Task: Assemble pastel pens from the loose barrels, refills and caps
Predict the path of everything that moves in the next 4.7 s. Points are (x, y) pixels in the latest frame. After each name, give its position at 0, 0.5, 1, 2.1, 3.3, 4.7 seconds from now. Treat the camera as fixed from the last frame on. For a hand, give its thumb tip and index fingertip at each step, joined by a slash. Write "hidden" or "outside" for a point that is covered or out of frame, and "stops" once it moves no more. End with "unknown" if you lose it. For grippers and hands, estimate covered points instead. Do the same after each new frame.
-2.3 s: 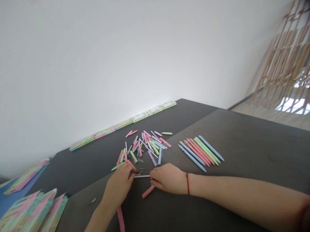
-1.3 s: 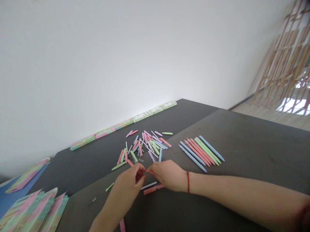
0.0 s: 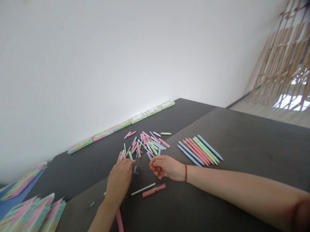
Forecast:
small pink pen plunger: (152, 168) (153, 168) (147, 168) (149, 169) (143, 165) (142, 164)
small metal spring: (135, 169) (135, 169) hidden hidden (140, 164) (141, 165)
left hand: (133, 166)/(137, 164) (134, 169)/(136, 171) (142, 171)/(144, 172) (150, 174)/(150, 174) (140, 168)/(139, 167) (142, 167)/(143, 161)
right hand: (153, 167)/(151, 166) (154, 166)/(152, 165) (147, 168)/(148, 168) (147, 164)/(149, 167) stops

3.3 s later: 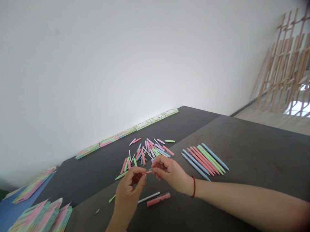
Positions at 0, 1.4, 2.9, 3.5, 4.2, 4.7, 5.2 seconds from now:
small pink pen plunger: (148, 172) (147, 172) (147, 170) (148, 171) (149, 174) (151, 174) (158, 160)
left hand: (146, 175)/(145, 174) (148, 174)/(148, 168) (145, 173)/(145, 172) (147, 175)/(148, 172) (148, 175)/(153, 169) (151, 176)/(156, 170) (159, 191)/(160, 190)
right hand: (153, 170)/(153, 169) (153, 171)/(152, 172) (154, 166)/(153, 167) (152, 171)/(151, 172) (150, 176)/(151, 178) (151, 179)/(152, 180) (156, 161)/(158, 165)

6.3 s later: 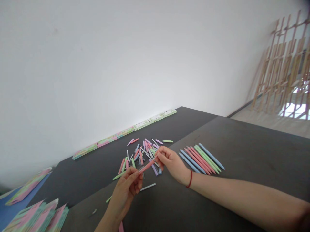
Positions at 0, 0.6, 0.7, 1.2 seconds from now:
coral pink pen barrel: (147, 167) (149, 179) (149, 179) (152, 181)
left hand: (141, 172)/(138, 177) (152, 189)/(153, 189) (152, 189)/(153, 189) (154, 184)/(155, 193)
right hand: (156, 153)/(157, 158) (153, 172)/(144, 173) (153, 173)/(143, 174) (156, 170)/(151, 167)

